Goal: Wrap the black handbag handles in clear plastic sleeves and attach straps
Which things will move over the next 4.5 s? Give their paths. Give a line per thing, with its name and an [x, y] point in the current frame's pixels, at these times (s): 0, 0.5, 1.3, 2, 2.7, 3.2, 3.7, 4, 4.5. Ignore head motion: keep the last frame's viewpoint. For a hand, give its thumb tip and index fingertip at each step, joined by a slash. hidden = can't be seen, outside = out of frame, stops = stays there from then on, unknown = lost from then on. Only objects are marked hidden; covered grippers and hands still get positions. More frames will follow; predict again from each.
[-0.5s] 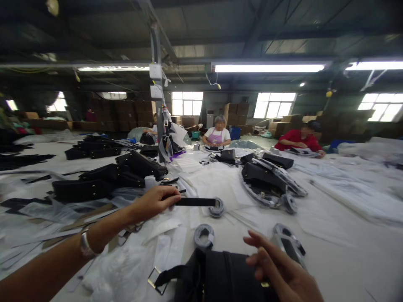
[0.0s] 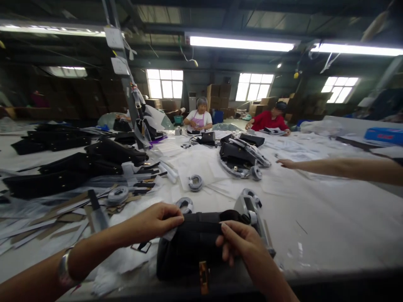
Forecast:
black handbag with gold clasp: [196, 245] [196, 245] [196, 245] [196, 245] [208, 242] [214, 241] [210, 239] [207, 240] [186, 245]
black strap in clear plastic sleeve: [117, 231] [130, 224] [129, 227] [136, 229] [155, 226] [175, 222] [231, 215] [231, 212] [223, 219]
left hand: [185, 220]/[176, 230] [178, 233]/[186, 231] [164, 257]/[173, 249] [201, 229]/[207, 224] [220, 215]/[217, 226] [232, 220]/[231, 223] [234, 213]/[232, 212] [231, 211]/[229, 213] [225, 216]/[215, 218]
right hand: [220, 224]/[218, 236] [229, 243]/[221, 235] [217, 254]/[213, 246] [217, 222]/[216, 231] [247, 221]/[245, 239] [261, 219]/[253, 215] [247, 224]/[239, 214] [238, 217]/[234, 210] [223, 227]/[222, 218]

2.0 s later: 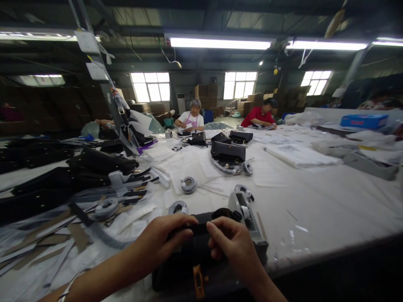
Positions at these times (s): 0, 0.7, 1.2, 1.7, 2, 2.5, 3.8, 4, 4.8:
black handbag with gold clasp: [196, 253] [203, 242] [209, 241] [206, 239] [202, 241] [182, 250] [197, 254] [198, 259] [196, 259]
black strap in clear plastic sleeve: [120, 242] [142, 236] [164, 228] [222, 213] [221, 210] [215, 218] [219, 221] [217, 233] [219, 236]
left hand: [190, 232]/[198, 225] [209, 215]/[208, 226] [222, 218]/[222, 221] [223, 210]/[223, 209] [221, 209]/[220, 211] [216, 215]/[206, 219] [217, 241]/[218, 230] [219, 243]/[221, 234] [214, 237]/[217, 229]
right hand: [206, 222]/[207, 232] [236, 217]/[236, 234] [250, 213]/[243, 209] [238, 220]/[230, 211] [228, 214]/[224, 208] [215, 225]/[214, 217] [224, 233]/[223, 234] [227, 236]/[226, 238] [259, 254]/[248, 252]

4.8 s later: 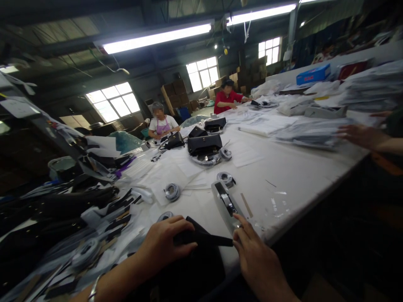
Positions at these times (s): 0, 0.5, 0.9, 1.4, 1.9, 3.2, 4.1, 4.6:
black handbag with gold clasp: [188, 268] [189, 268] [190, 267] [190, 270] [192, 275] [180, 274] [177, 274] [179, 279]
black strap in clear plastic sleeve: [198, 239] [205, 240] [202, 238] [192, 237] [193, 237] [193, 231] [189, 234] [151, 236]
left hand: [191, 244]/[193, 233] [192, 245]/[194, 234] [191, 244]/[194, 233] [192, 242]/[194, 234] [192, 242]/[191, 230] [197, 240]/[189, 241] [190, 247]/[192, 241] [190, 245]/[192, 237]
right hand: [241, 239]/[232, 241] [252, 242]/[243, 243] [236, 237]/[229, 227] [206, 239]/[204, 238] [208, 237]/[203, 236] [204, 236]/[203, 239] [202, 245]/[204, 244] [200, 245]/[200, 244]

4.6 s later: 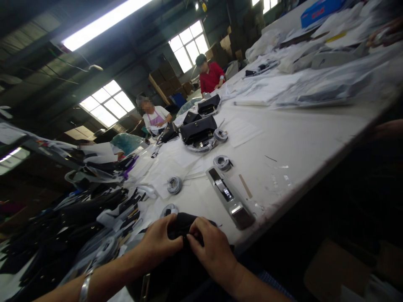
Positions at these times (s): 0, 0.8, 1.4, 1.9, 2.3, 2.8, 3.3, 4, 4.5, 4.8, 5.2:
black strap in clear plastic sleeve: [139, 238] [135, 243] [136, 242] [136, 235] [136, 253] [91, 270] [90, 252] outside outside hidden outside
left hand: [182, 239]/[184, 230] [180, 242]/[185, 231] [180, 245]/[184, 235] [182, 235]/[182, 230] [110, 231]/[126, 231] [100, 270]/[121, 282] [1, 257]/[21, 245] unknown
right hand: [193, 238]/[192, 237] [191, 240]/[192, 240] [190, 241]/[193, 240] [190, 235]/[191, 235] [157, 238]/[154, 221] [93, 259]/[106, 240] [101, 272]/[127, 249] unknown

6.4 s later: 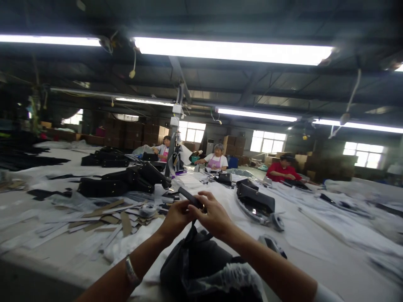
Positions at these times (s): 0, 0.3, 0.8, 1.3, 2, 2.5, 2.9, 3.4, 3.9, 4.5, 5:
black strap in clear plastic sleeve: [189, 260] [188, 254] [208, 246] [206, 250] [205, 254] [200, 237] [198, 238] [205, 252] [197, 244] [210, 229] [199, 232]
left hand: [202, 209]/[202, 204] [214, 220]/[213, 214] [218, 227]/[218, 218] [216, 222]/[216, 219] [219, 228]/[215, 224] [204, 219]/[204, 211] [203, 218]/[201, 211] [210, 231]/[209, 220] [185, 213]/[189, 212] [145, 250]/[153, 248] [189, 203]/[190, 203]
right hand: [192, 206]/[192, 196] [218, 167]/[209, 171] [233, 208]/[229, 207] [235, 211]/[227, 213] [217, 219]/[214, 223] [250, 170]/[245, 169] [232, 195]/[232, 207] [212, 217]/[219, 233] [203, 225]/[203, 218] [206, 212]/[204, 207] [200, 208]/[198, 209]

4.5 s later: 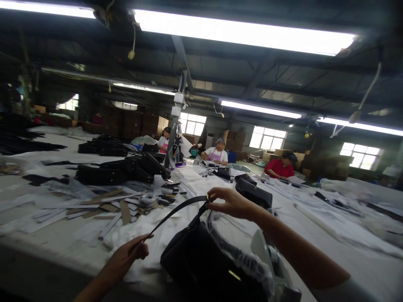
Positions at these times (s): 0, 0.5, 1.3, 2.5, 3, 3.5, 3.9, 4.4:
black strap in clear plastic sleeve: [211, 222] [202, 225] [201, 231] [202, 245] [202, 243] [200, 247] [201, 250] [201, 254]
left hand: [145, 240]/[153, 238] [191, 197]/[193, 197] [206, 216]/[207, 211] [198, 230]/[197, 222] [198, 230]/[199, 222] [198, 234]/[199, 224] [199, 237]/[198, 227] [197, 238]/[199, 225]
right hand: [208, 206]/[206, 201] [203, 202]/[201, 202] [226, 172]/[220, 183] [212, 216]/[225, 224] [224, 217]/[234, 224] [209, 222]/[219, 231] [211, 226]/[216, 234] [198, 233]/[201, 226]

